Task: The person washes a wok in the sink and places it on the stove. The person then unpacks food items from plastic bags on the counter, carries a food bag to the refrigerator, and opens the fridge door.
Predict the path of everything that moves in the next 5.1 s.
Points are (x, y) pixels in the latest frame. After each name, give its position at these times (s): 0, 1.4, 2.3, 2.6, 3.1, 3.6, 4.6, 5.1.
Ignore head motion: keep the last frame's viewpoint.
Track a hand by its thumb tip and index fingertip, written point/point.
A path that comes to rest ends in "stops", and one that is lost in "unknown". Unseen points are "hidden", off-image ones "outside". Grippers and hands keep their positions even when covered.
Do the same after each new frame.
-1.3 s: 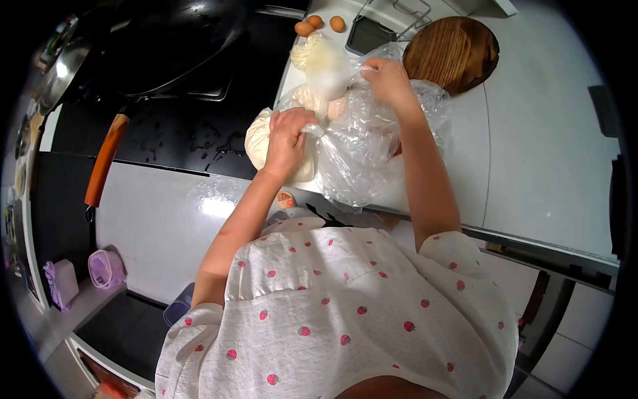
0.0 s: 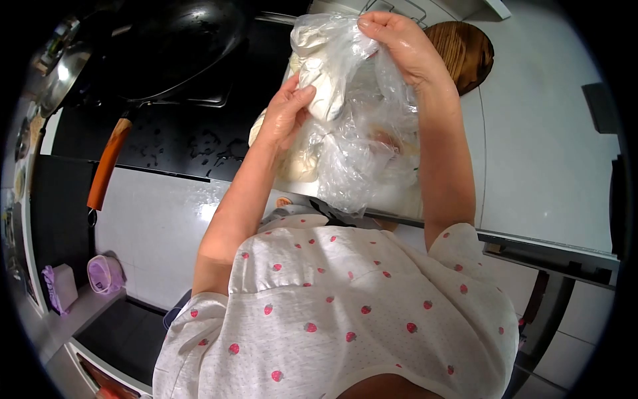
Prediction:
small plastic bag of white flour: (322, 82) (310, 121) (292, 133) (278, 139) (269, 177) (291, 181) (281, 187) (278, 193)
left hand: (314, 85)/(318, 71) (289, 99)/(308, 93) (301, 154)/(283, 106) (270, 118)/(276, 106) (239, 141)/(243, 135) (297, 163)/(319, 135) (280, 163)/(275, 153) (275, 165)/(269, 158)
right hand: (361, 24)/(353, 30) (360, 73)/(351, 63) (316, 128)/(309, 119) (338, 130)/(330, 113) (327, 162)/(336, 135) (335, 170)/(329, 159) (341, 193)/(340, 193) (326, 152)/(338, 126)

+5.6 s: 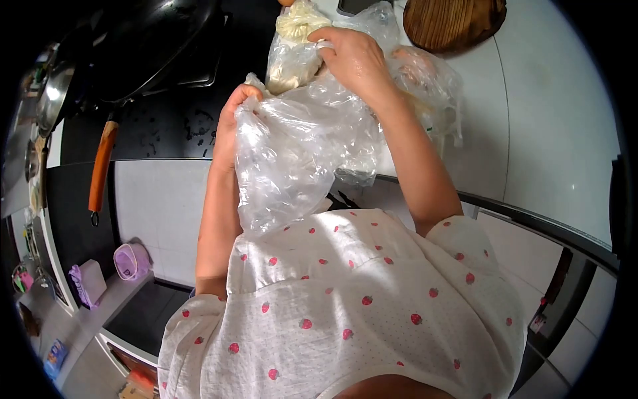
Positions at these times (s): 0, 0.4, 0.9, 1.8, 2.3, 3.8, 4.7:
small plastic bag of white flour: (274, 150) (284, 153) (271, 151) (260, 133) hidden hidden hidden
plastic bag of pinkish-brown flour: hidden hidden hidden hidden hidden (343, 52) outside
plastic bag of cream-colored flour: (293, 66) (300, 65) (309, 61) (309, 61) (309, 61) (309, 61) hidden
left hand: (265, 104)/(260, 103) (307, 113)/(308, 83) (273, 102)/(262, 72) (245, 85)/(253, 55) (299, 91)/(304, 61) (307, 119)/(317, 89) (300, 40)/(304, 26)
right hand: (327, 53)/(318, 40) (338, 72)/(328, 58) (324, 108)/(303, 80) (342, 43)/(342, 50) (326, 109)/(315, 91) (364, 31)/(363, 29) outside

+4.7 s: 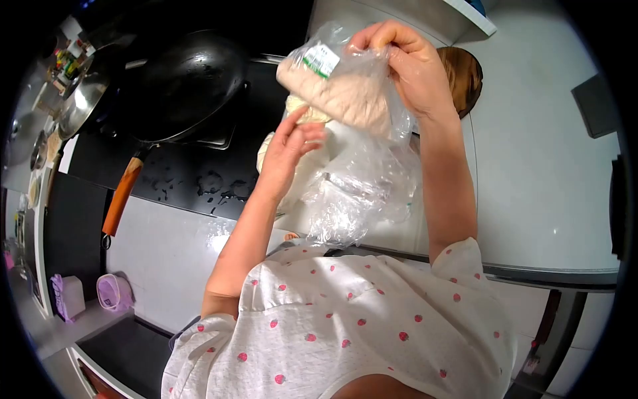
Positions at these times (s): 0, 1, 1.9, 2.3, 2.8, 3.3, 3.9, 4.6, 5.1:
small plastic bag of white flour: hidden (277, 230) (277, 230) (277, 230) (277, 230) (277, 230) (269, 216) (331, 138) (342, 141)
plastic bag of pinkish-brown flour: (337, 94) (271, 149) (274, 154) (277, 190) (234, 237) (225, 257) (238, 245) (268, 217) (272, 212)
left hand: (314, 133)/(315, 117) (256, 160)/(258, 128) (250, 158)/(261, 133) (253, 189)/(268, 167) (233, 263)/(193, 210) (211, 251)/(216, 244) (217, 230)/(224, 224) (252, 201)/(258, 197) (265, 190)/(271, 184)
right hand: (380, 52)/(371, 53) (313, 129)/(320, 118) (321, 130)/(324, 139) (302, 152)/(295, 140) (247, 236)/(242, 228) (256, 239)/(256, 226) (299, 179)/(298, 171) (353, 109)/(353, 99) (287, 188)/(286, 173)

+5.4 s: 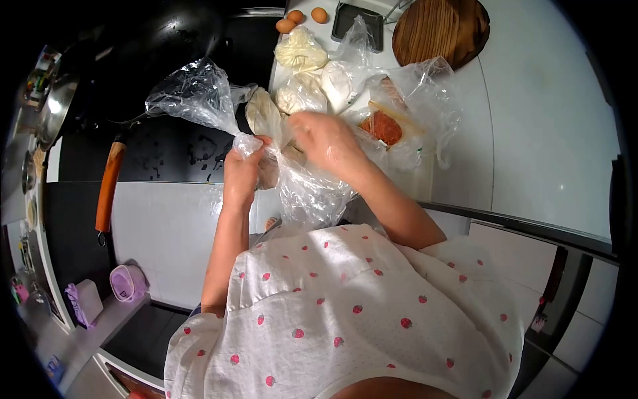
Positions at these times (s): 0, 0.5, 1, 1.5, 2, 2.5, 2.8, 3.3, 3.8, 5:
small plastic bag of white flour: (338, 85) (338, 85) (338, 85) (341, 86) (369, 62) stops
plastic bag of pinkish-brown flour: (265, 171) (262, 176) (265, 175) (263, 175) (264, 177) (264, 179) (265, 179) (278, 158) (292, 143) (284, 185)
plastic bag of cream-colored flour: (301, 96) (298, 105) (301, 105) (301, 105) (301, 105) (295, 108) (315, 104) (320, 91) (340, 69) (282, 119)
left hand: (262, 150)/(269, 142) (260, 157)/(265, 151) (261, 156)/(266, 150) (260, 158)/(266, 150) (260, 158)/(266, 149) (261, 158)/(266, 150) (259, 158)/(265, 151) (272, 131)/(279, 124) (285, 115)/(287, 99) (224, 121)/(242, 105)
right hand: (300, 136)/(300, 121) (285, 152)/(278, 136) (371, 77)/(365, 56) (390, 55)/(386, 52) (388, 33)/(385, 32) (326, 99)/(322, 88) (351, 89)/(345, 76) (357, 65)/(343, 57) (392, 26)/(393, 25) (377, 46)/(371, 36)

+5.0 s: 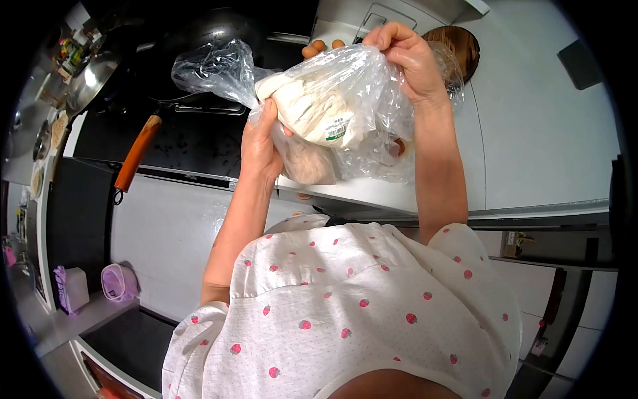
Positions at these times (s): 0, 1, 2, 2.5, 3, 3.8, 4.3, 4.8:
plastic bag of pinkish-brown flour: (308, 160) (288, 152) (241, 208) (252, 206) (257, 198) (291, 188) (294, 181) (297, 179)
plastic bag of cream-colored flour: (313, 106) (319, 86) (261, 190) (265, 179) hidden hidden hidden hidden
large plastic bag of pale yellow flour: (300, 127) (300, 127) (300, 127) (306, 120) (276, 132) (286, 137) (290, 128) (295, 121)
left hand: (270, 97)/(283, 93) (241, 106)/(264, 100) (231, 176)/(233, 169) (224, 161)/(233, 156) (238, 153)/(247, 145) (247, 135)/(267, 120) (255, 130)/(274, 116) unknown
right hand: (385, 58)/(381, 49) (383, 46)/(373, 40) (322, 116)/(328, 95) (333, 103)/(327, 98) (317, 113)/(306, 107) (353, 91)/(337, 78) (358, 85)/(339, 72) (371, 82)/(345, 69)

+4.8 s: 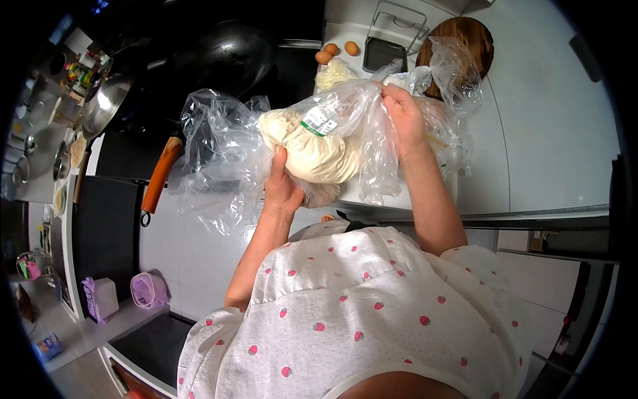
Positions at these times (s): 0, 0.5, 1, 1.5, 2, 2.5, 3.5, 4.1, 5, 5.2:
plastic bag of pinkish-brown flour: (321, 194) (324, 192) (326, 196) (327, 199) (330, 201) (332, 202) (327, 193) (340, 172) (321, 149) (321, 149)
plastic bag of cream-colored flour: hidden hidden hidden hidden hidden hidden (333, 165) (344, 155) (327, 130) (327, 130)
large plastic bag of pale yellow flour: (313, 147) (313, 146) (314, 149) (320, 151) (328, 156) (329, 153) (351, 146) (354, 133) (356, 116) (356, 116)
right hand: (388, 91)/(360, 80) (362, 86)/(353, 79) (363, 84)/(353, 80) (367, 83)/(354, 84) (351, 104)/(348, 107) (363, 96)/(360, 103) (360, 125)/(361, 128) (369, 136)/(364, 123) (419, 74)/(417, 74) (414, 79)/(422, 85)

